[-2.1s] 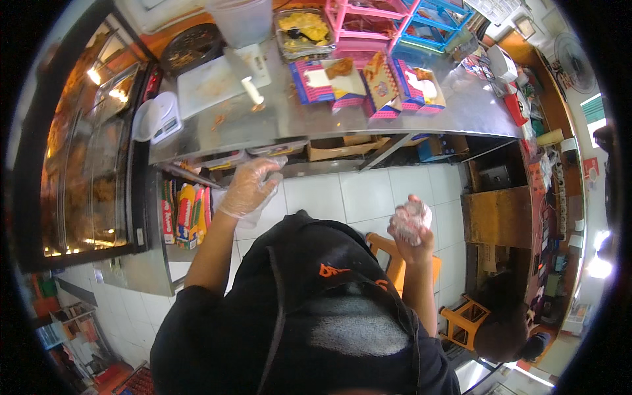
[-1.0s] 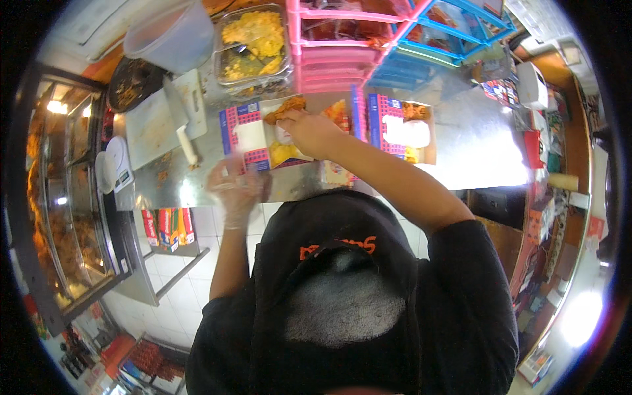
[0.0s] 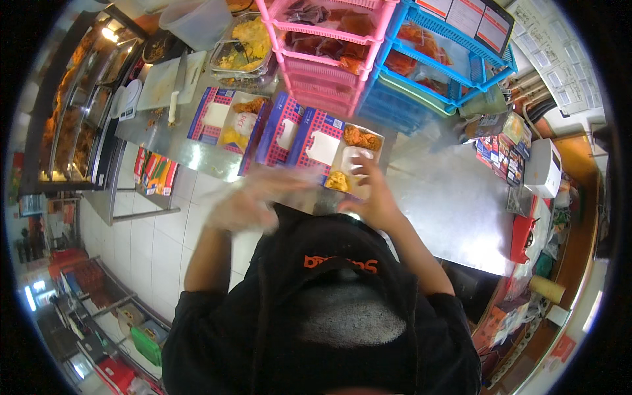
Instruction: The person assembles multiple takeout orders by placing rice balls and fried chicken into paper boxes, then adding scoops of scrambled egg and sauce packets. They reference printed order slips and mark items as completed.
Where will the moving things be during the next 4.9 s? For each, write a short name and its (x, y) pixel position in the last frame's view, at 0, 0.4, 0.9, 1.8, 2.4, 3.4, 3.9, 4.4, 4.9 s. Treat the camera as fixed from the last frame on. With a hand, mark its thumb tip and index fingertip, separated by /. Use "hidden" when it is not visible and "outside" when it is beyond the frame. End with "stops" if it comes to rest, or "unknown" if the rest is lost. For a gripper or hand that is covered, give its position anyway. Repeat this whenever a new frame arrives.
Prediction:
blue and pink meal box with chicken and rice: (283, 132) (283, 132) (283, 132) (283, 132) (283, 132) (294, 138) (300, 141) (312, 157) (313, 148)
blue and pink meal box with chicken and rice: (257, 138) (257, 138) (257, 138) (257, 138) (257, 138) (257, 138) (254, 145) (272, 147) (272, 147)
brown curry sauce packet: hidden hidden hidden hidden hidden (356, 93) (310, 152) stops
brown curry sauce packet: hidden hidden hidden hidden hidden (332, 62) (330, 111) (267, 143) (262, 156)
left hand: (274, 218)/(303, 181) (320, 225)/(333, 200) (316, 244)/(316, 219) (247, 218)/(243, 220) (250, 220)/(247, 219) (341, 200)/(339, 166) (282, 173)/(265, 164) (329, 204)/(324, 186) (76, 16)/(74, 21)
right hand: (345, 196)/(352, 168) (380, 180)/(381, 178) (350, 198)/(353, 196) (312, 77)/(304, 74) (350, 28)/(350, 19) (353, 63)/(348, 63) (336, 122)/(320, 100) (305, 143)/(286, 144) (406, 120)/(403, 112)

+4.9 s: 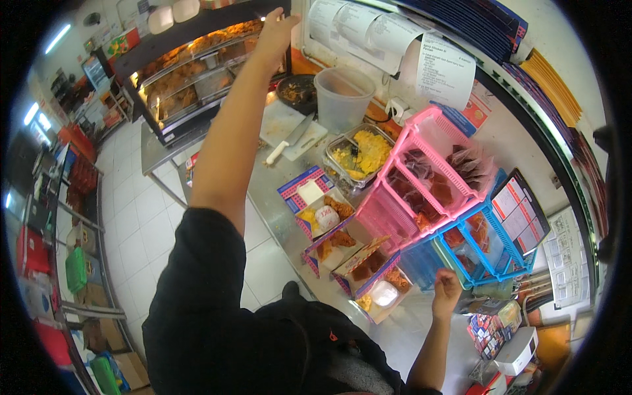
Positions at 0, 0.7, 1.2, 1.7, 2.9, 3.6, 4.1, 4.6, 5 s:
printed order slip: hidden (311, 228) (357, 265) (369, 265) (356, 246) (333, 229) (316, 224) (324, 250) (287, 226)
orange-red sambal packet: hidden hidden hidden (477, 265) hidden hidden (369, 296) stops
orange-red sambal packet: hidden hidden hidden hidden hidden hidden hidden (468, 264) (399, 217)
left hand: (294, 14)/(283, 12) (304, 237)/(298, 193) (337, 308)/(342, 245) (337, 318)/(355, 243) (336, 239)/(330, 186) (297, 241)/(327, 204) (274, 245)/(297, 194) (309, 326)/(311, 233) (267, 273)/(275, 213)
right hand: (437, 281)/(438, 275) (472, 265)/(471, 262) (477, 215)/(482, 215) (486, 269)/(485, 259) (361, 280)/(393, 231) (478, 226)/(481, 221) (502, 231)/(501, 228) (482, 273)/(483, 258) (433, 214)/(430, 208)

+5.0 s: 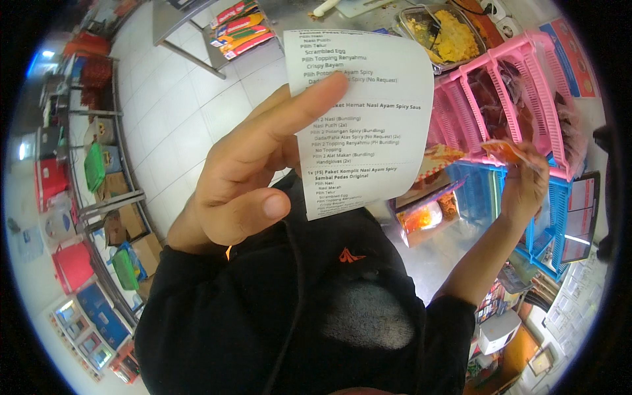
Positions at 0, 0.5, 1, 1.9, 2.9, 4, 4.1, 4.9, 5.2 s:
printed order slip: (360, 120) outside outside outside outside outside (394, 1) (413, 85) (440, 282)
orange-red sambal packet: (504, 151) (426, 94) (419, 96) (371, 96) (371, 96) (371, 96) (371, 96) hidden hidden
translucent plastic tub: hidden hidden hidden outside outside hidden hidden (493, 36) hidden
clear packet of crispy spinach: hidden hidden hidden hidden outside (420, 58) (407, 66) (428, 222) (428, 222)
left hand: (300, 238)/(330, 84) outside outside outside (306, 1)/outside outside outside (394, 82)/(411, 37) (426, 292)/(450, 270)
right hand: (526, 162)/(527, 153) (433, 91)/(426, 81) (433, 104)/(428, 87) outside (437, 8)/(437, 4) (418, 74)/(423, 60) (405, 79)/(408, 65) (453, 255)/(462, 260) (452, 343)/(459, 349)

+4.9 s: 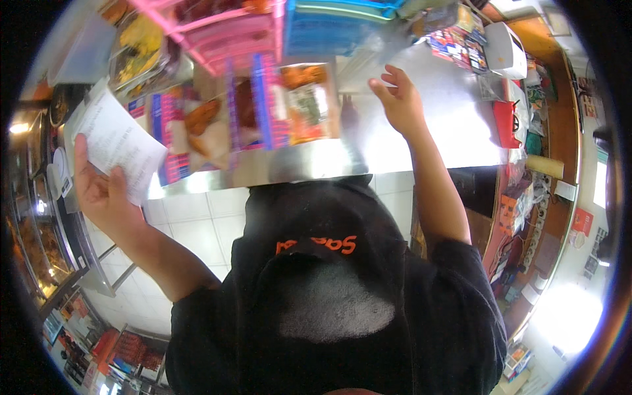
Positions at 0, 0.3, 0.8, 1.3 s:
printed order slip: (120, 141) (398, 112) (416, 122) (428, 113)
black pen: hidden (516, 105) (525, 107) (448, 95)
left hand: (117, 160)/(86, 137) (404, 134)/(388, 94) (407, 135)/(409, 108) (420, 136)/(421, 92)
right hand: (372, 84)/(389, 72) (495, 111)/(506, 105) (530, 106)/(526, 101) (447, 105)/(448, 100)

